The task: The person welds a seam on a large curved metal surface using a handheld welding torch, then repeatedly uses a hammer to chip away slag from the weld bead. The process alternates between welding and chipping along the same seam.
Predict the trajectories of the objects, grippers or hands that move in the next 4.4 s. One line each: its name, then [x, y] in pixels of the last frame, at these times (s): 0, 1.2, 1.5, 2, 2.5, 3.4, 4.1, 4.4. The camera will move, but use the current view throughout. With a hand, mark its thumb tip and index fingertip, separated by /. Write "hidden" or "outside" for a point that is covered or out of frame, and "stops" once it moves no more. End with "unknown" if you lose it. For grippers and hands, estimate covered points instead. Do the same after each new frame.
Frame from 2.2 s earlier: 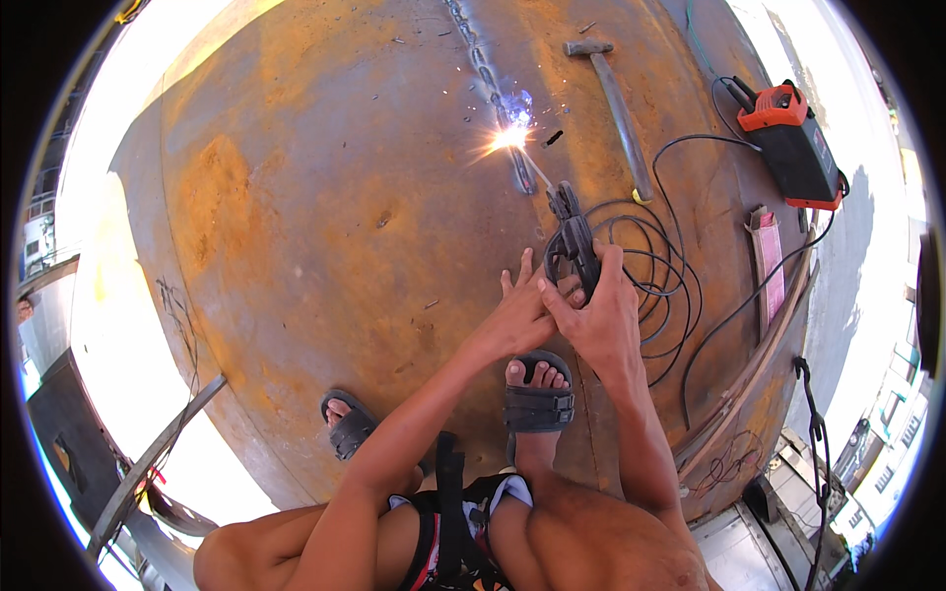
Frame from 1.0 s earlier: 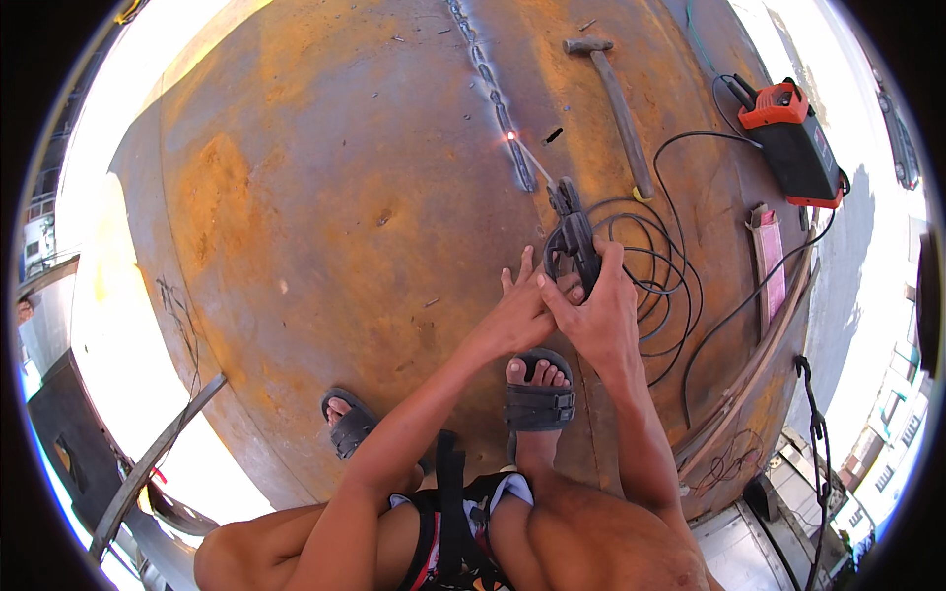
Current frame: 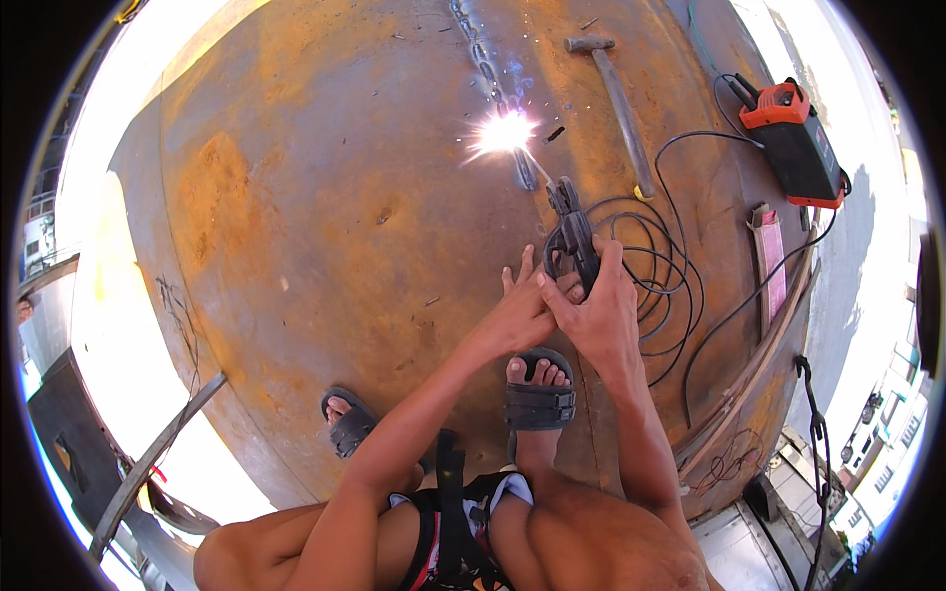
black welding electrode holder: [576, 236] [605, 258] [554, 282] [386, 367] [376, 434] [407, 433] [411, 428] [412, 428]
wooden-handled hammer: [619, 106] [619, 106] [619, 106] [619, 106] [617, 87] [620, 241] [599, 199] [576, 203]
left hand: [576, 303]/[579, 273] [565, 293]/[565, 275] [532, 290]/[527, 282] [403, 345]/[382, 354] [390, 425]/[355, 429] [431, 416]/[402, 417] stops
right hand: [543, 277]/[588, 244] [571, 288]/[617, 254] [540, 325]/[575, 279] [507, 283]/[507, 253] [607, 143]/[614, 143] [651, 270]/[627, 287] [594, 253]/[611, 231] [583, 256]/[591, 235]

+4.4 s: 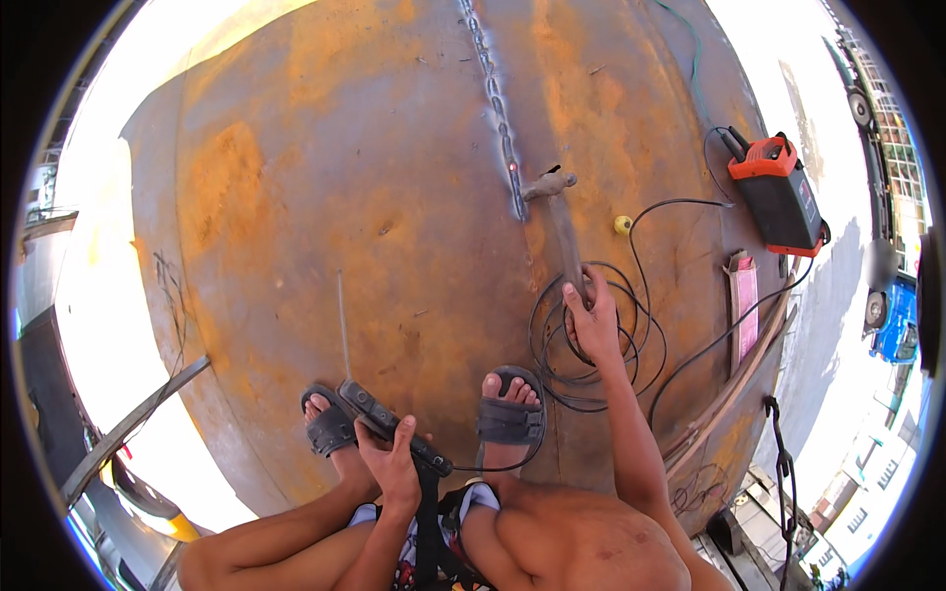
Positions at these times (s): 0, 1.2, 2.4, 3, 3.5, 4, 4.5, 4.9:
wooden-handled hammer: [566, 236] [572, 239] [565, 246] [584, 246] [550, 255] [579, 229] [583, 227] [567, 220]
right hand: [568, 285]/[577, 268] [573, 285]/[588, 250] [575, 292]/[591, 259] [579, 294]/[593, 266] [558, 300]/[576, 268] [564, 276]/[582, 247] [571, 272]/[589, 241] [568, 264]/[586, 233]

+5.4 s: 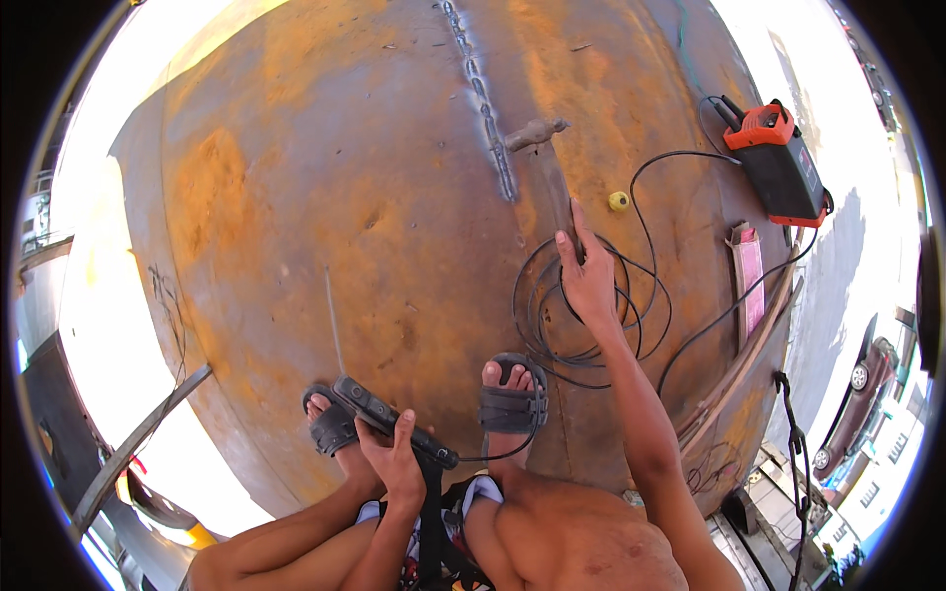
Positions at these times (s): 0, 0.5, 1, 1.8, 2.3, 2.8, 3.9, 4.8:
wooden-handled hammer: [557, 191] [552, 197] [548, 202] [550, 200] [520, 183] [552, 160] [544, 190] [559, 177]
right hand: [560, 234]/[578, 201] [556, 242]/[571, 211] [558, 247]/[572, 217] [554, 246]/[573, 210] [528, 229]/[544, 191] [554, 215]/[569, 174] [555, 228]/[570, 190] [557, 228]/[572, 192]

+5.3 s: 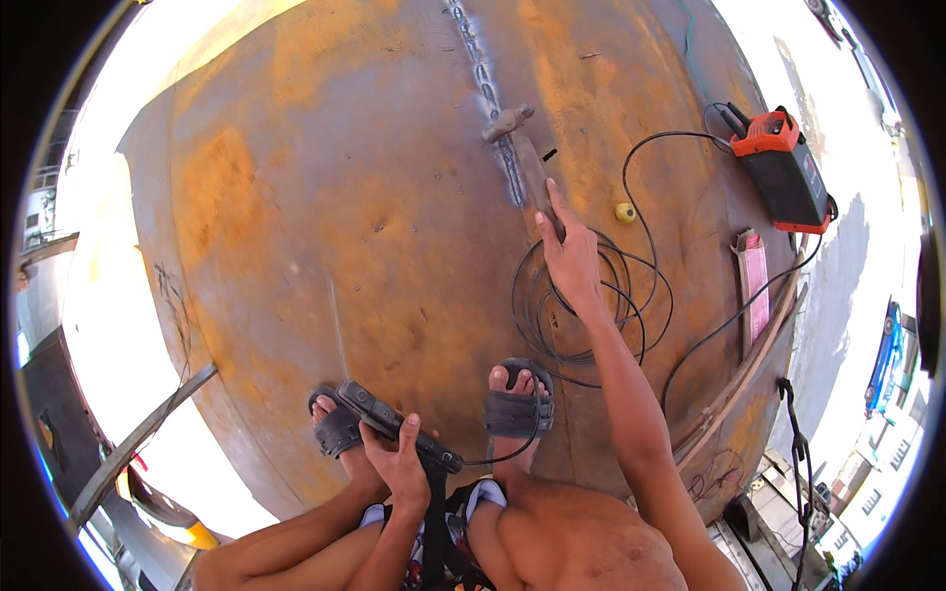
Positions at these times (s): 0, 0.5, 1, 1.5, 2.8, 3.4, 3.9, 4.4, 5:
wooden-handled hammer: [534, 171] [541, 162] [531, 150] [552, 143] [541, 166] [539, 145] [561, 158] [533, 123] [555, 109]
left hand: [410, 414]/[390, 410] [411, 413]/[391, 410] [409, 413]/[388, 406] [411, 412]/[391, 412] [411, 413]/[390, 408] [419, 408]/[396, 410] [406, 417]/[384, 416] [410, 416]/[388, 417] [431, 406]/[406, 410]
right hand: [545, 215]/[561, 180] [551, 207]/[567, 172] [542, 192]/[551, 156] [554, 184]/[568, 150] [554, 205]/[563, 170] [557, 179]/[565, 151] [571, 189]/[582, 162] [542, 160]/[551, 127] [563, 147]/[571, 117]

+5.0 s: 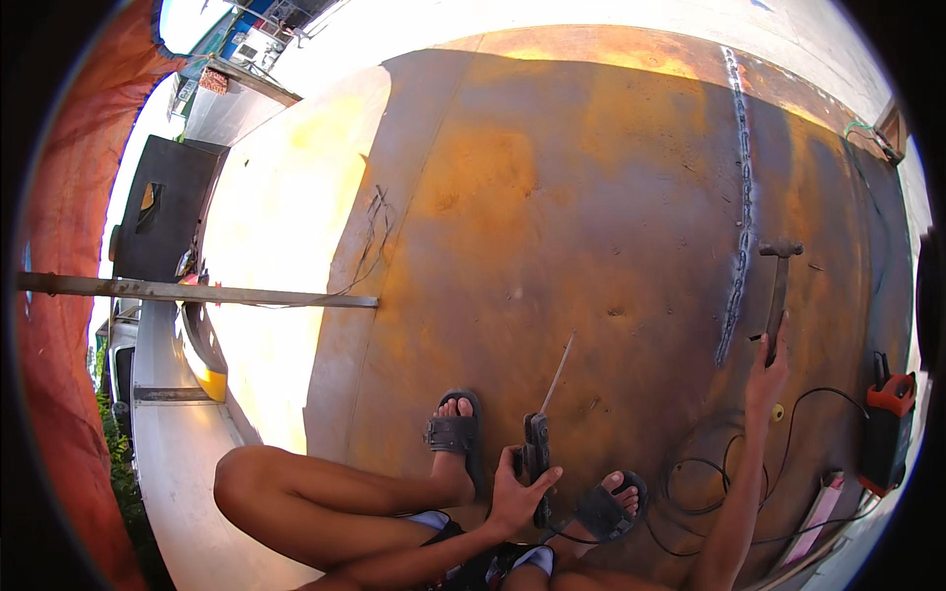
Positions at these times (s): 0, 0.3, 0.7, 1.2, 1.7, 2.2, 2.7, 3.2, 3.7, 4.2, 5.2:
black welding electrode holder: [537, 465] [525, 463] stops
wooden-handled hammer: [778, 300] [766, 312] [775, 308] [762, 312] [771, 317] [766, 296] [771, 282] [752, 374] [758, 355] [753, 373] [775, 364]
left hand: [557, 468]/[533, 457] [554, 459]/[528, 446] [542, 464]/[518, 449] [535, 463]/[514, 448] [539, 463]/[517, 450] [539, 463]/[517, 447] [535, 461]/[513, 445] [537, 461]/[515, 446] stops
right hand: [768, 334]/[784, 312] [761, 343]/[760, 346] [768, 326]/[756, 335] [755, 323]/[745, 346] [766, 329]/[753, 353] [765, 301]/[750, 326] [763, 285]/[751, 313] [757, 384]/[751, 416] [759, 367]/[743, 391] [753, 386]/[736, 407] [766, 398]/[762, 414]

